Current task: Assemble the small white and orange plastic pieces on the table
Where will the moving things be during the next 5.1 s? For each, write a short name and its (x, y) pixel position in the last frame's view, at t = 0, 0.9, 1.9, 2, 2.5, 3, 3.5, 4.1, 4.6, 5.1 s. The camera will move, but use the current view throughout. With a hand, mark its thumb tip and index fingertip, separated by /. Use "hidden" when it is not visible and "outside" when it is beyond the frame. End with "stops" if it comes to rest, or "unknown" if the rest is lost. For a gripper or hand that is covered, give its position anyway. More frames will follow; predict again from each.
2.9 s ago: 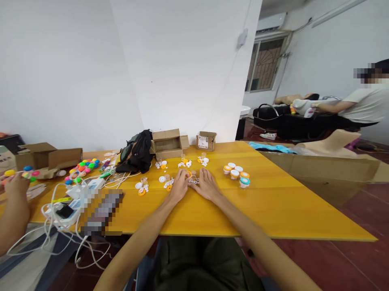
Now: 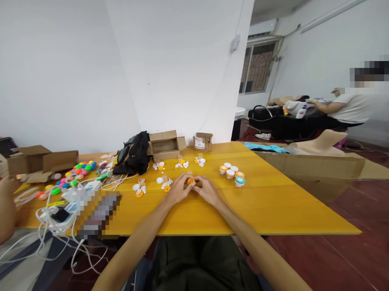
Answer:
left hand: (193, 183)/(194, 181) (189, 179)/(191, 175) (187, 191)/(193, 185) (187, 190)/(193, 184) (187, 187)/(194, 181) (189, 181)/(196, 179) (188, 184)/(193, 183) (190, 181)/(190, 183) (187, 182)/(189, 183) (188, 185)/(191, 186)
right hand: (191, 186)/(189, 182) (194, 181)/(193, 177) (197, 179)/(197, 175) (197, 179)/(197, 175) (194, 181)/(194, 176) (190, 184)/(187, 179) (193, 186)/(186, 180) (193, 184)/(189, 180) (196, 181)/(193, 178) (196, 181)/(193, 178)

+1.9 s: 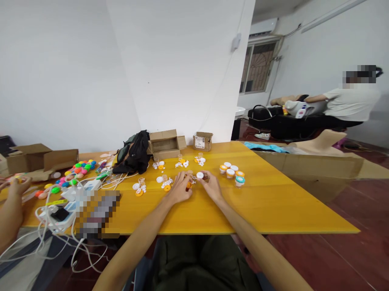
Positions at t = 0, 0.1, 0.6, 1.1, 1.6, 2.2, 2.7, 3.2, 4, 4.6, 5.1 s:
white round plastic disc: (200, 175) (200, 175) (197, 176) (193, 179) (193, 181) (194, 179) (196, 177) (197, 177) (194, 178) (192, 181) (193, 181)
left hand: (187, 190)/(193, 184) (187, 189)/(193, 184) (187, 186)/(194, 181) (189, 181)/(196, 179) stops
right hand: (197, 178)/(197, 174) (197, 178)/(197, 174) (194, 180)/(194, 175) (190, 183)/(187, 178) (193, 185)/(186, 179) (193, 183)/(189, 180) (196, 181)/(193, 177) (196, 181)/(193, 177) (193, 183)/(190, 179) (190, 184)/(186, 180) (190, 184)/(188, 184)

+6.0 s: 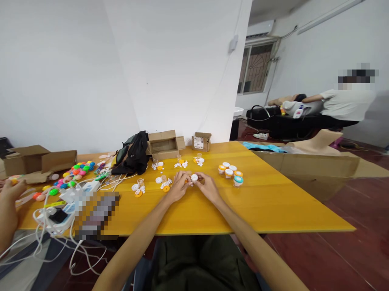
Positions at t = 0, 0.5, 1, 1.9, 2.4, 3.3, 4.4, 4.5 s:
right hand: (193, 182)/(190, 176) (193, 181)/(192, 176) (192, 182)/(191, 177) (192, 177)/(187, 177) (193, 177)/(188, 176) (191, 181)/(189, 180) (199, 175)/(201, 177) (200, 174)/(202, 177)

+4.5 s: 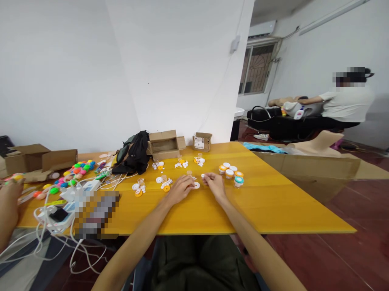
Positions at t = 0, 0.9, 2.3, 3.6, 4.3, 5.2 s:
left hand: (194, 186)/(195, 190) (193, 184)/(197, 178) (191, 182)/(191, 184) (189, 188)/(192, 190) (187, 187)/(193, 188) (195, 189)/(193, 172)
right hand: (201, 175)/(202, 177) (197, 176)/(196, 177) (190, 181)/(190, 183) (194, 187)/(193, 188) (196, 183)/(193, 185) (199, 181)/(191, 179)

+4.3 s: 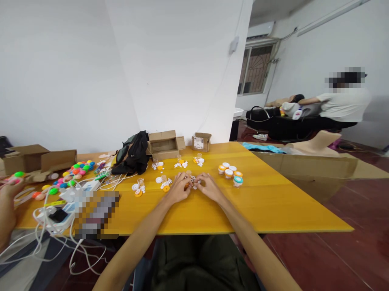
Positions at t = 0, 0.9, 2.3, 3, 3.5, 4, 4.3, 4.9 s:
clear toy with orange and white cap: (221, 170) (221, 170) (220, 169) (232, 172) (219, 171) (201, 179) stops
bunch of assembled round plastic toys: (232, 174) (232, 174) (232, 171) (244, 175) stops
left hand: (187, 187)/(193, 188) (195, 189)/(192, 173) (199, 187)/(198, 179) (200, 186)/(198, 180) (198, 185)/(195, 173) (197, 180)/(199, 176) (202, 184)/(203, 180) (198, 180)/(200, 178)
right hand: (196, 183)/(193, 185) (198, 181)/(191, 179) (216, 172)/(215, 171) (228, 173)/(229, 170) (215, 173)/(214, 171) (197, 183)/(195, 174) (197, 186)/(197, 179) (197, 184)/(197, 180)

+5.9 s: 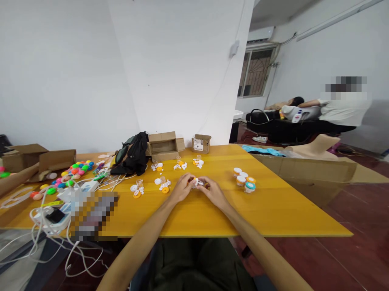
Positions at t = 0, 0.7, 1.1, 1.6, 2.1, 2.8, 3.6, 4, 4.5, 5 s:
clear toy with orange and white cap: (198, 183) (197, 183) (196, 182) (196, 182) (196, 182) (197, 182) (196, 182) (196, 181) (187, 175) (188, 175)
right hand: (196, 186)/(194, 182) (196, 184)/(196, 184) (195, 182)/(195, 184) (196, 182)/(196, 187) (196, 183)/(196, 185) (194, 185)/(195, 182) (195, 183)/(195, 184) (197, 182)/(199, 181) (207, 178)/(208, 178) (207, 180)/(207, 177)

